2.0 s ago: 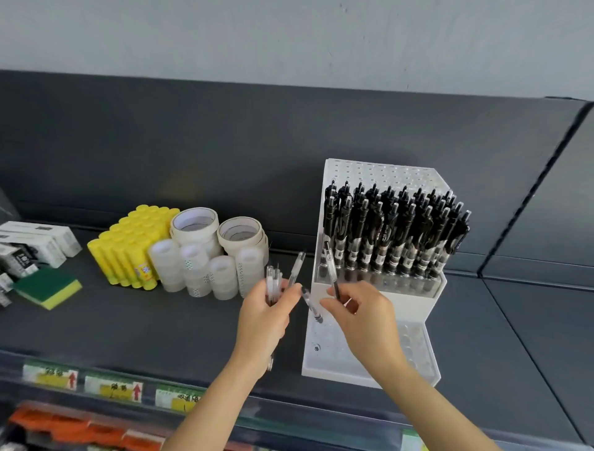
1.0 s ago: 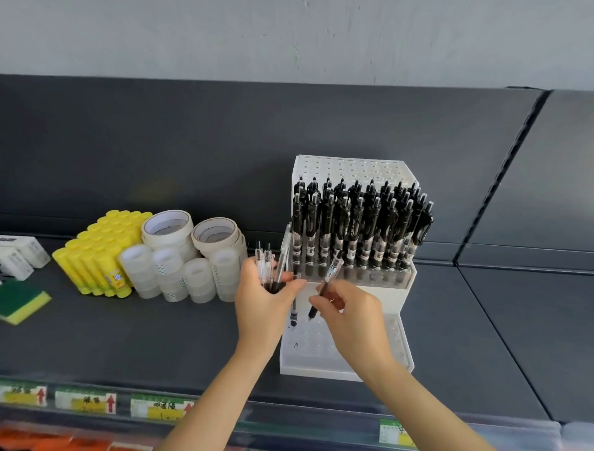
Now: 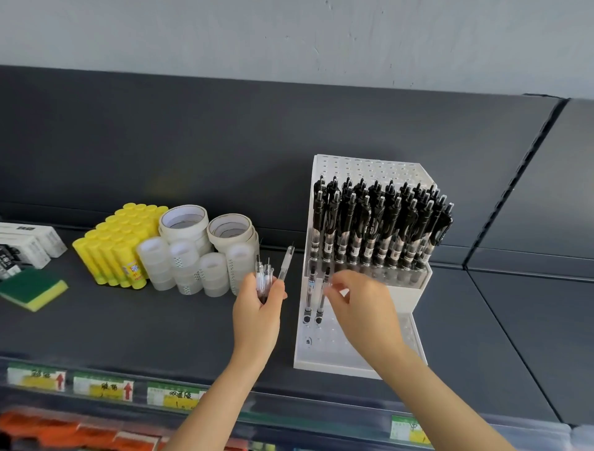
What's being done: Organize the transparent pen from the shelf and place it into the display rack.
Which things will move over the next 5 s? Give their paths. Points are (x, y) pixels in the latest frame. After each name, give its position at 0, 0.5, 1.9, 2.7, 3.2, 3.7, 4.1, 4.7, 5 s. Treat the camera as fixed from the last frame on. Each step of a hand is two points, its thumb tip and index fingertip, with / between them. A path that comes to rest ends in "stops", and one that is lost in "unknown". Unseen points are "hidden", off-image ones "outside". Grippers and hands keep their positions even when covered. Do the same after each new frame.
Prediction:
first bunch of transparent pens: (267, 282) (267, 281) (307, 293) (309, 275) (307, 283) (310, 290) (354, 293) stops
transparent pen with black grip: hidden hidden (329, 286) (362, 284) (349, 297) (347, 298) (345, 285) stops
left hand: (278, 281)/(275, 292) (272, 284)/(277, 286) (315, 298)/(314, 314) (314, 277)/(318, 289) (317, 279)/(318, 281) (318, 277)/(326, 276) (360, 284)/(363, 279) (364, 292)/(355, 304) (358, 293)/(350, 313)
right hand: (328, 281)/(328, 281) (322, 272)/(321, 272) (335, 290)/(335, 288) (377, 257)/(375, 260) (360, 273)/(356, 273) (358, 276)/(354, 281) (406, 287)/(394, 295) (420, 299)/(408, 303) (419, 309)/(411, 304)

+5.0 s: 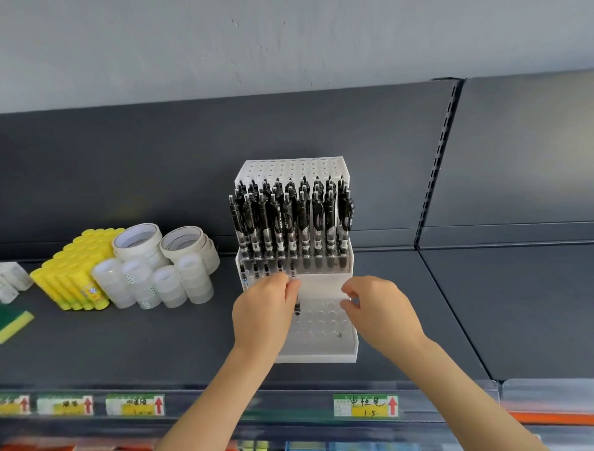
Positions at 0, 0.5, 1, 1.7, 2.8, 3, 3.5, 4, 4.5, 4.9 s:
left hand: (293, 285)/(282, 304) (294, 291)/(285, 308) (315, 318)/(307, 309) (526, 405)/(523, 351) outside outside outside outside outside outside
right hand: (347, 292)/(344, 288) (348, 300)/(348, 300) (370, 308)/(371, 309) outside outside outside outside outside outside outside

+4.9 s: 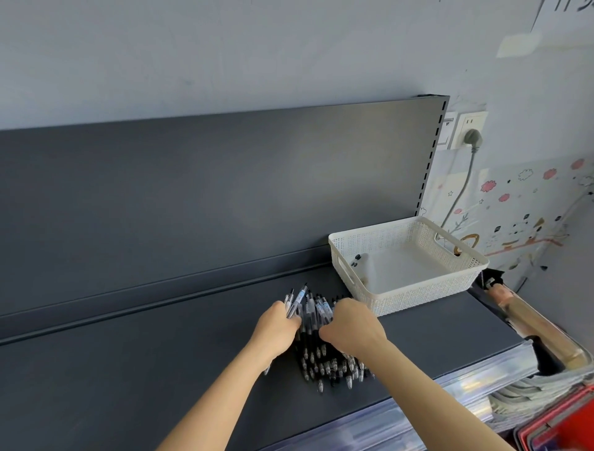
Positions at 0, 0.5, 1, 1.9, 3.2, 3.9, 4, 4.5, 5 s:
bunch of transparent pens with blue labels: (288, 321) (276, 326) (264, 327) (67, 407) hidden hidden hidden hidden hidden
small bunch of transparent pens: (332, 321) (322, 321) (315, 313) (147, 374) outside outside hidden outside outside
left hand: (295, 314)/(288, 320) (284, 312)/(276, 322) (272, 315)/(263, 324) (67, 405)/(84, 390) outside unknown
right hand: (334, 330)/(345, 323) (313, 334)/(330, 329) (313, 320)/(332, 311) (147, 382)/(160, 390) outside outside unknown

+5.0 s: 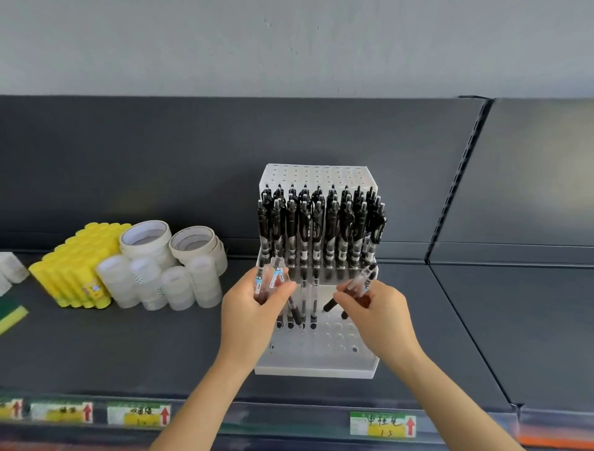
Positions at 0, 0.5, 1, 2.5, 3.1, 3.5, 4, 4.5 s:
bunch of transparent pens with blue labels: (272, 285) (243, 289) (244, 292) (260, 289) (263, 292) (280, 290) (315, 292) (307, 291)
small bunch of transparent pens: (354, 289) (329, 293) (326, 297) (353, 295) (338, 304) stops
left hand: (289, 280)/(284, 289) (265, 284)/(251, 297) (266, 288)/(255, 301) (281, 284)/(269, 297) (283, 288)/(273, 301) (302, 292)/(288, 288) (341, 296)/(313, 304) (326, 289)/(308, 305)
right hand: (338, 291)/(348, 302) (324, 298)/(347, 310) (320, 304)/(342, 316) (353, 303)/(349, 303) (335, 307)/(350, 321) (335, 290)/(332, 297) (369, 270)/(367, 281) (365, 281)/(363, 295)

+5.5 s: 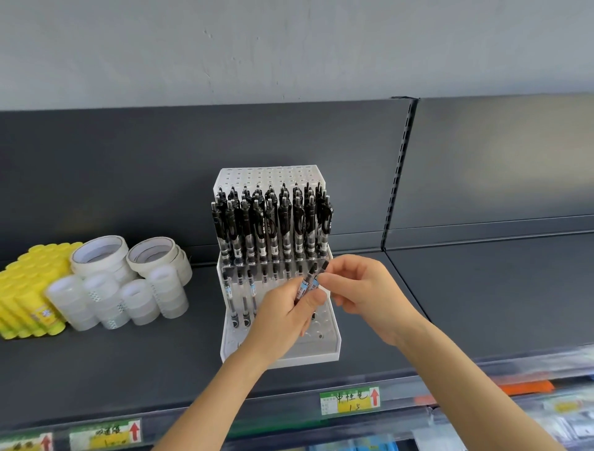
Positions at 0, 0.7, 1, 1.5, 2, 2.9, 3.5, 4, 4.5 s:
bunch of transparent pens with blue labels: (307, 287) (281, 276) (286, 279) (246, 296) (225, 299) (231, 309) (231, 309) hidden hidden
transparent pen with black grip: (319, 276) (333, 274) (325, 290) (321, 290) (321, 290) (321, 290) (321, 290) hidden hidden
left hand: (328, 285)/(320, 303) (281, 269)/(285, 289) (287, 276)/(289, 296) (253, 283)/(251, 280) (228, 286)/(221, 288) (232, 329)/(219, 310) (378, 386)/(380, 343) outside outside
right hand: (319, 279)/(320, 283) (339, 252)/(342, 254) (324, 270)/(329, 272) (312, 278)/(315, 273) (285, 295)/(281, 298) (298, 308)/(300, 312) (421, 351)/(423, 341) outside outside

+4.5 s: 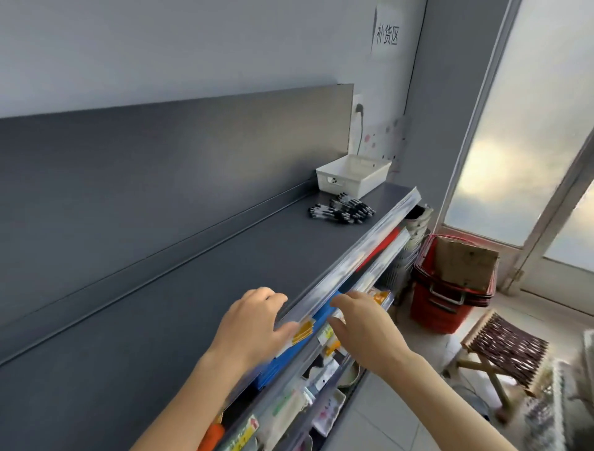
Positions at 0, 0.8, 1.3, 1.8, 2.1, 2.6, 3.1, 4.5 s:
bunch of clear pens with black grips: hidden hidden hidden (332, 214) (331, 217) (328, 220) (320, 209) outside
small bunch of clear pens with black grips: hidden hidden hidden (358, 200) (360, 199) (361, 197) (353, 190) outside
left hand: (298, 314)/(290, 286) (325, 215)/(318, 213) (328, 202)/(322, 204) (333, 210)/(319, 207) (332, 212)/(320, 213) (325, 216)/(326, 214) (320, 201)/(322, 202) outside
right hand: (330, 309)/(328, 300) (363, 203)/(366, 207) (351, 198)/(366, 198) (351, 202)/(365, 195) (350, 198)/(366, 193) (352, 195)/(367, 191) (343, 186)/(358, 186) outside

